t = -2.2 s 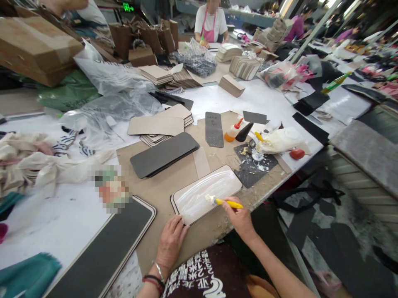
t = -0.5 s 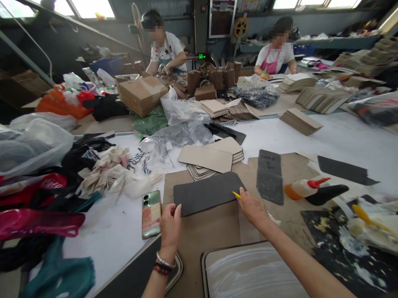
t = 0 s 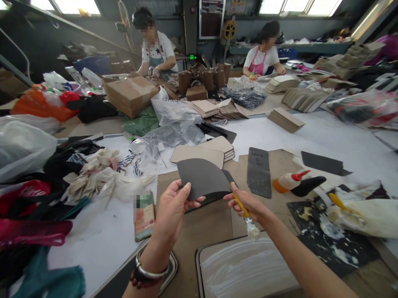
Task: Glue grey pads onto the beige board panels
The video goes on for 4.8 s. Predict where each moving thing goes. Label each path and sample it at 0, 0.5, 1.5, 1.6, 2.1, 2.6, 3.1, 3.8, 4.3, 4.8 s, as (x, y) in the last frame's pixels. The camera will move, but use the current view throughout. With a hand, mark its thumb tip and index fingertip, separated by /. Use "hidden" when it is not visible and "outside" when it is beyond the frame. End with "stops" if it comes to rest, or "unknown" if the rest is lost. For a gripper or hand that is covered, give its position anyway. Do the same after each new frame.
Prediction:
yellow glue brush: (244, 210) (314, 251) (297, 266) (296, 264) (294, 261) (295, 257) (291, 261) outside outside outside
grey pad: (204, 177) (236, 242) (248, 278) (247, 276) (248, 275) (251, 273) (245, 274) (254, 284) (242, 291) (213, 297)
beige board panel: (248, 268) (248, 268) (248, 268) (248, 268) (248, 268) (248, 268) (244, 274) (253, 285) (240, 291) (213, 297)
left hand: (193, 185)/(189, 182) (198, 272)/(197, 269) outside outside (214, 294)/outside outside/(207, 293) (207, 296)/(200, 289) (218, 295)/outside outside outside
right hand: (231, 185)/(227, 198) (288, 229)/(295, 231) (294, 269)/(295, 271) (293, 269)/(295, 271) (294, 268)/(294, 270) (294, 261)/(292, 254) (293, 265)/(287, 253) outside outside/(259, 291) outside/(268, 278)

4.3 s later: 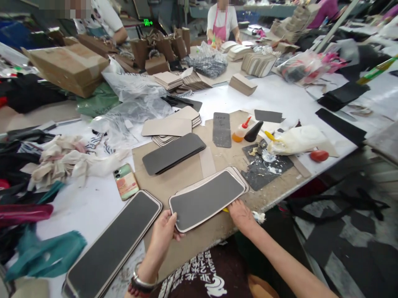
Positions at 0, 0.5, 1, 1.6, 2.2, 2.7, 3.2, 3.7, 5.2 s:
yellow glue brush: (244, 214) (247, 206) (229, 182) (228, 180) (213, 181) (196, 182) (148, 196) (171, 186) hidden
grey pad: (207, 200) (190, 211) (193, 208) (194, 207) (197, 205) (160, 220) (112, 245) stops
beige board panel: (207, 202) (190, 213) (192, 209) (194, 208) (196, 207) (159, 222) (112, 247) stops
left hand: (180, 212)/(177, 215) (162, 227)/(160, 230) (165, 223)/(163, 229) (166, 222)/(164, 228) (162, 224)/(165, 230) (111, 263)/(114, 273) outside (94, 275)/(98, 280) (192, 219)/(194, 214)
right hand: (232, 207)/(223, 202) (239, 201)/(228, 193) (222, 185)/(225, 186) (223, 185)/(226, 186) unknown

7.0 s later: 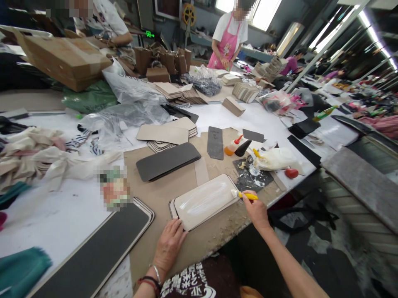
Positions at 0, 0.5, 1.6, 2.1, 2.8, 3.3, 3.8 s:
yellow glue brush: (246, 195) (235, 199) (238, 180) (200, 217) (243, 182) (214, 187) (216, 184)
right hand: (244, 193)/(243, 194) (231, 200)/(229, 198) (238, 178)/(234, 179) (200, 216)/(196, 217) (242, 181)/(240, 182) (213, 185)/(211, 187) (213, 181)/(212, 185)

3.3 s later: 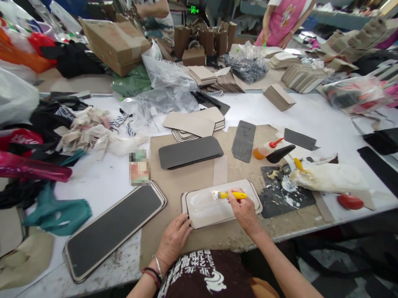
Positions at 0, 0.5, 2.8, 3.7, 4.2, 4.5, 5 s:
yellow glue brush: (229, 195) (232, 192) hidden hidden (272, 225) (256, 199) (255, 198)
grey pad: (191, 151) (191, 151) hidden (206, 208) (227, 216) (221, 203) (222, 201)

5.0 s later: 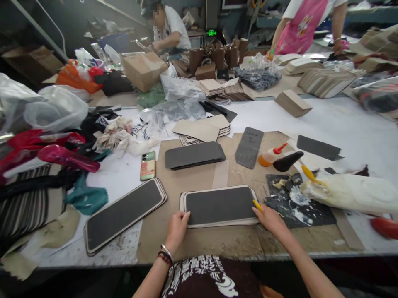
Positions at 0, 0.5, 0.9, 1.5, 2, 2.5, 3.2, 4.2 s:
yellow glue brush: (258, 207) (258, 206) (263, 207) (249, 207) stops
grey pad: (221, 205) (219, 206) (221, 205) (207, 209) stops
beige board panel: (221, 207) (221, 207) (226, 207) (202, 214) (202, 213) (199, 209) (198, 207) (204, 214)
left hand: (190, 212)/(188, 222) (191, 213)/(188, 223) (189, 212)/(185, 212) (175, 212)/(173, 216) stops
right hand: (255, 208)/(255, 209) (254, 208)/(256, 210) (253, 207)/(258, 208) (241, 209)/(245, 210) (242, 210)/(245, 211) (242, 208)/(246, 209) stops

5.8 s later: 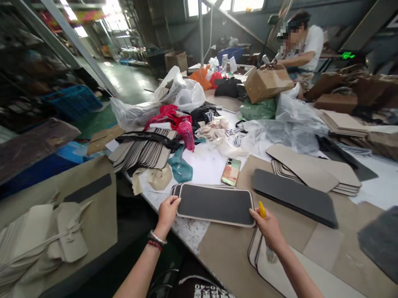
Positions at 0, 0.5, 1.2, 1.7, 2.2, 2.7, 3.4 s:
yellow glue brush: (265, 222) (251, 213) (246, 204) (248, 208) (244, 207) (244, 207) (245, 204)
grey pad: (215, 204) (206, 198) stops
beige board panel: (215, 206) (206, 200) (204, 201) stops
left hand: (181, 199)/(181, 200) (174, 194)/(174, 198) (172, 196)/(172, 198) stops
right hand: (251, 209)/(255, 217) (237, 200)/(242, 207) (237, 202)/(239, 206) (244, 207)/(245, 210) (238, 210)/(239, 212) (238, 210)/(239, 214) (238, 207)/(239, 209)

